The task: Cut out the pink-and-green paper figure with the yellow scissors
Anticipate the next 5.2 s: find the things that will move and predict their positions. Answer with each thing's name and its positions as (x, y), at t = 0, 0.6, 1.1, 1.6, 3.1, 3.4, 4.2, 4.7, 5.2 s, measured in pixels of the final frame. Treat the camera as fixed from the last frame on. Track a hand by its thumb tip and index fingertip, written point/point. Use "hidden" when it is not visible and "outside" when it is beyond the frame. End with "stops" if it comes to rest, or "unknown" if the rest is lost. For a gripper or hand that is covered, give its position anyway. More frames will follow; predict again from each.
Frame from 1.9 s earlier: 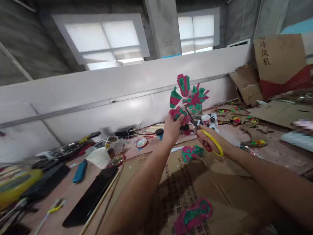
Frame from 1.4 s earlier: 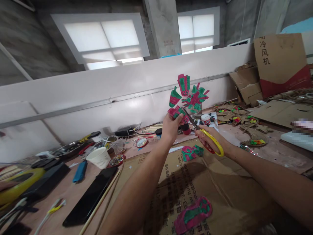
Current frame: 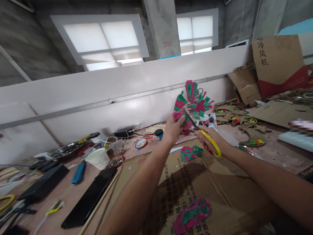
pink-and-green paper figure sheet: (192, 104) (188, 110) (188, 110) (188, 111) (175, 120) (180, 127) (195, 142) stops
yellow-handled scissors: (201, 133) (201, 133) (200, 133) (201, 133) hidden (206, 127) (212, 118) (211, 121) (211, 121)
left hand: (188, 115)/(185, 116) (186, 113)/(183, 116) (185, 114)/(182, 117) (186, 114)/(183, 117) (176, 118)/(176, 119) (176, 121)/(175, 124) (194, 129)/(190, 128) (196, 129)/(190, 125) (194, 130)/(189, 123)

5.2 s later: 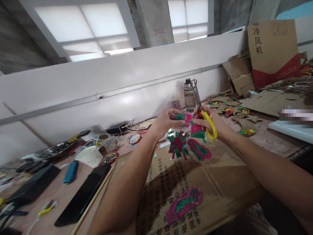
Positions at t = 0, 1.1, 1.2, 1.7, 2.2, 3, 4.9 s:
pink-and-green paper figure sheet: (188, 136) (184, 128) (184, 126) (184, 125) (189, 131) (189, 123) (187, 112)
yellow-handled scissors: (203, 114) (206, 111) (205, 112) (206, 111) (207, 109) (210, 108) (219, 110)
left hand: (186, 123)/(181, 116) (183, 117)/(177, 111) (182, 116)/(176, 111) (182, 117)/(175, 114) (185, 119)/(177, 117) (186, 117)/(182, 115) (196, 116)/(195, 115)
right hand: (190, 122)/(196, 115) (192, 122)/(196, 111) (191, 124)/(196, 111) (193, 124)/(196, 111) (193, 119)/(198, 110) (196, 115)/(201, 109) (201, 110)/(213, 105)

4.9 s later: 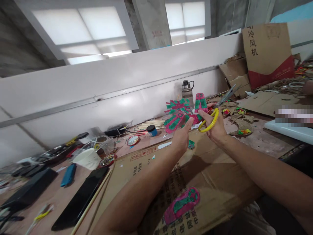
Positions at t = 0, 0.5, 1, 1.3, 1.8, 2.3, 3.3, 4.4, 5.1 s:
pink-and-green paper figure sheet: (184, 114) (166, 104) (164, 104) (162, 99) (160, 97) (162, 96) (164, 97) stops
yellow-handled scissors: (215, 110) (201, 115) (196, 121) (196, 121) (194, 125) stops
left hand: (193, 117)/(192, 116) (172, 107)/(169, 106) (170, 107)/(168, 105) (167, 104)/(166, 102) (162, 104)/(163, 103) (163, 104)/(164, 105) (164, 103)/(164, 105) (166, 103)/(163, 109) (169, 105)/(164, 108)
right hand: (198, 111)/(209, 106) (189, 114)/(193, 116) (187, 119)/(190, 125) (185, 121)/(192, 126) (184, 128)/(188, 130) (184, 128)/(188, 132) stops

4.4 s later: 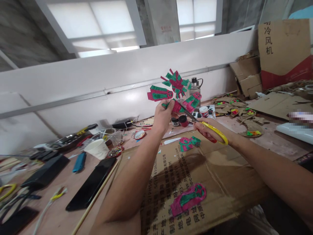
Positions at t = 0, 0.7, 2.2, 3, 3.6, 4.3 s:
left hand: (176, 99)/(172, 105) (179, 101)/(174, 104) (185, 103)/(177, 104) (185, 102)/(179, 103) (183, 105)/(176, 105) (181, 108)/(175, 107)
right hand: (193, 124)/(198, 131) (194, 124)/(197, 130) (198, 116)/(199, 125) (196, 119)/(200, 127) (194, 122)/(203, 129) (192, 124)/(201, 130)

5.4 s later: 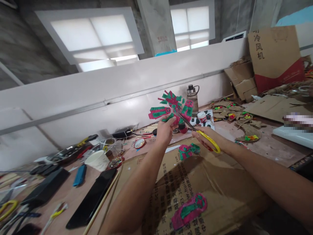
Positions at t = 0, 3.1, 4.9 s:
pink-and-green paper figure sheet: (172, 109) (169, 115) (175, 132)
left hand: (178, 118)/(171, 119) (182, 117)/(174, 117) (182, 138)/(176, 138)
right hand: (188, 135)/(196, 138) (191, 129)/(187, 127) unknown

